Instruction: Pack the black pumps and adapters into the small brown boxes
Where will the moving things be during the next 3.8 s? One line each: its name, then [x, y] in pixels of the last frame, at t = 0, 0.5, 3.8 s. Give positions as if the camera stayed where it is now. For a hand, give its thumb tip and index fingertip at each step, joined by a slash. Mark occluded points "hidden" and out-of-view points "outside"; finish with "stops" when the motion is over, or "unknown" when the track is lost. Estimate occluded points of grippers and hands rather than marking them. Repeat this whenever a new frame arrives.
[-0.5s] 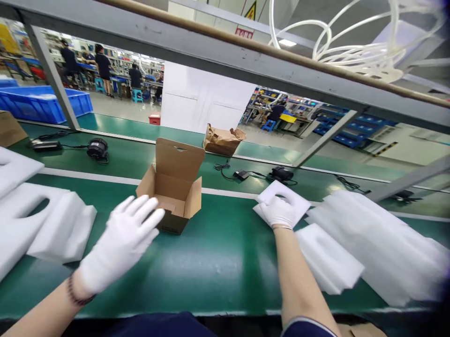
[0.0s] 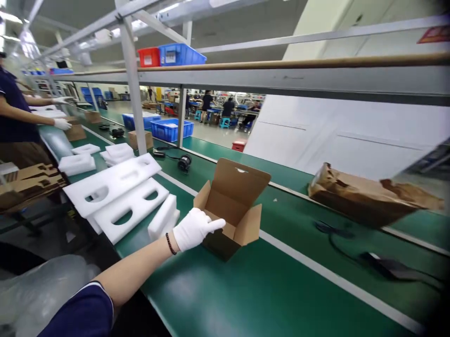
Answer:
small brown cardboard box: [229, 213] [225, 213] [216, 211]
left hand: [206, 226]/[224, 223] [202, 222]/[211, 222] outside/[253, 285]

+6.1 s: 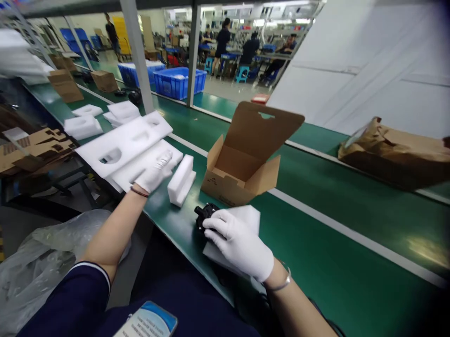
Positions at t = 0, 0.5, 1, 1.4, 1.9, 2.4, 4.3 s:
black pump with cable: [207, 220] [192, 223] [205, 230] [218, 238] [211, 249] [214, 237] [212, 233]
white foam insert: [238, 234] [231, 227] [234, 231] [239, 239] [237, 243] [234, 248] [233, 233]
white foam insert: [181, 180] [185, 196] [190, 225] [197, 238] [194, 231] [195, 232] [193, 223]
right hand: [210, 232]/[205, 232] [196, 227]/[195, 231] [197, 235]/[201, 234] [273, 270]/[278, 265] unknown

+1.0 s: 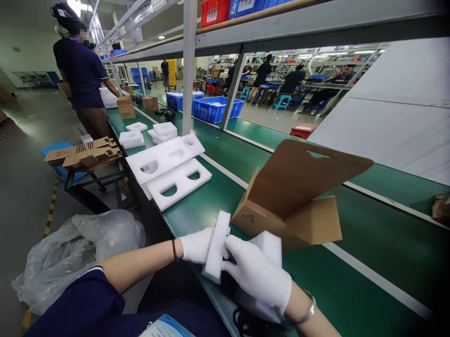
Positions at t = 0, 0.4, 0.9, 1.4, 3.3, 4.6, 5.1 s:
black pump with cable: [229, 254] [239, 262] [232, 270] [231, 257] [228, 257] [227, 256] [253, 223]
white foam insert: [264, 267] [271, 278] [266, 283] [262, 288] [259, 269] [260, 269] [286, 231]
white foam insert: [217, 245] [225, 261] [220, 251] [223, 254] [217, 244] [215, 242] [242, 212]
left hand: [234, 263]/[227, 256] [232, 239]/[239, 231] [285, 326]/[274, 260] [281, 217]/[268, 239] [213, 243]/[219, 237] [215, 245]/[218, 234] unknown
right hand: [218, 258]/[224, 259] [314, 336]/[320, 332] unknown

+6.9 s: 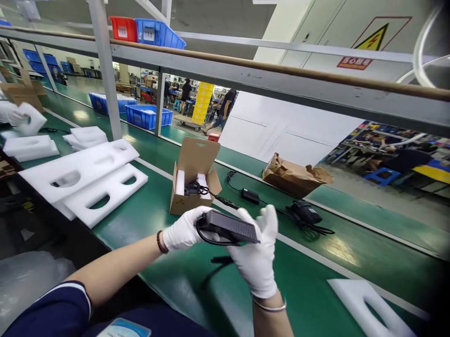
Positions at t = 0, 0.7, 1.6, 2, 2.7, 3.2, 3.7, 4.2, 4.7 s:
black power adapter with cord: [229, 227] [195, 176] [197, 202] [204, 206] [180, 189] [177, 193] [179, 189] [185, 187] [182, 189]
right hand: [223, 230]/[243, 213] [199, 182]/[198, 174] unknown

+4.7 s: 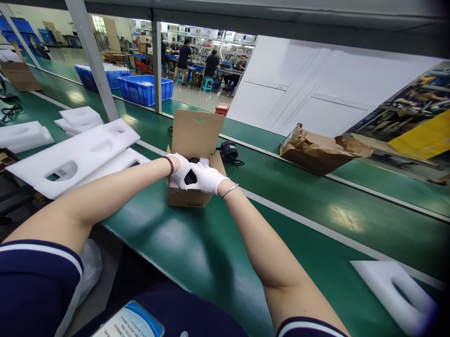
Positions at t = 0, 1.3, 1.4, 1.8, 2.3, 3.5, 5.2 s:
small brown cardboard box: [193, 168] [197, 180] [197, 179] [196, 179] [192, 184] [262, 155] [262, 155]
left hand: [185, 189]/[185, 175] [185, 178]/[172, 160] [182, 180]/[176, 167] [183, 195]/[181, 183] [189, 198]/[177, 185] [202, 198]/[201, 186] [223, 203]/[210, 191]
right hand: [184, 188]/[188, 167] [211, 183]/[207, 166] [206, 187]/[206, 171] [201, 194]/[203, 188] [193, 198]/[192, 196] [319, 225]/[329, 212] unknown

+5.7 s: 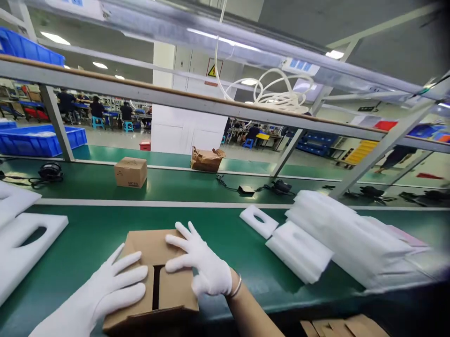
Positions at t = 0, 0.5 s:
left hand: [123, 309]/[143, 296] [141, 333]/[143, 288]
right hand: [171, 304]/[164, 274] [163, 325]/[162, 285]

